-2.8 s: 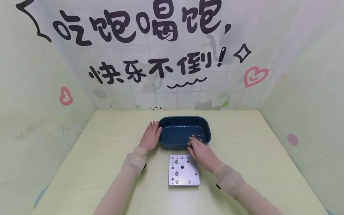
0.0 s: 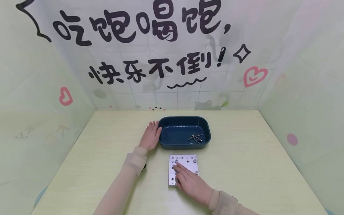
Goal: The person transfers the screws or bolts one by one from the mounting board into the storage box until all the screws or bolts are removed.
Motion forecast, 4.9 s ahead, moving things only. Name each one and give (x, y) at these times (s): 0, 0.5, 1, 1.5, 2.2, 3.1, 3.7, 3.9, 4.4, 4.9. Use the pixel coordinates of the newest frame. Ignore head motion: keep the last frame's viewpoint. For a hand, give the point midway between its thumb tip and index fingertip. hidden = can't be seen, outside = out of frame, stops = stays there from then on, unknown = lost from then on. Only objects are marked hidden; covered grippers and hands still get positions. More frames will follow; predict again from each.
small metal bolt: (177, 181) (177, 181) (177, 181) (177, 180) (179, 166) (191, 140) (192, 136) stops
right hand: (172, 180) (172, 180) (173, 180) (173, 178) (175, 164) (187, 140) (188, 136) (188, 134) (189, 134) (190, 133)

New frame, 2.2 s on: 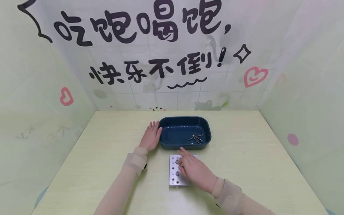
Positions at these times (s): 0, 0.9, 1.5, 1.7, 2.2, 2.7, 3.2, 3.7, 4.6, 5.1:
small metal bolt: (179, 166) (191, 141) (193, 136) (193, 135) (193, 135) (193, 136) hidden hidden hidden hidden
right hand: (175, 164) (187, 140) (188, 136) (188, 134) (189, 134) (191, 133) (191, 134) (190, 138) (186, 157) (184, 165)

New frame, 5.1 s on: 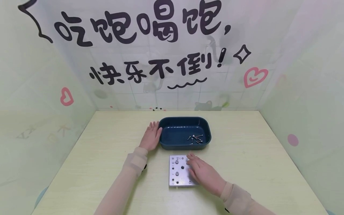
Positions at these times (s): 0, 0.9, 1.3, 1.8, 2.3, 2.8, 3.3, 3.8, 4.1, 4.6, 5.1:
small metal bolt: (190, 182) (190, 182) (190, 183) (190, 183) (190, 182) (190, 182) (190, 181) (189, 178) (189, 176) (189, 167) (191, 153)
right hand: (184, 165) (182, 183) (183, 185) (184, 184) (184, 182) (184, 181) (184, 180) (184, 179) (184, 175) (183, 166) (186, 153)

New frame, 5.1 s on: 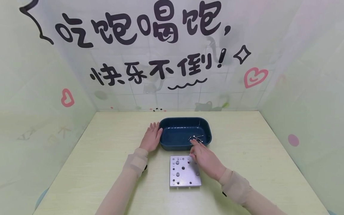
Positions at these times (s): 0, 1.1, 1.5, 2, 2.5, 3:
small metal bolt: (191, 153) (195, 137) (195, 136) (195, 136) (195, 137) hidden
right hand: (187, 154) (191, 137) (191, 136) (190, 133) stops

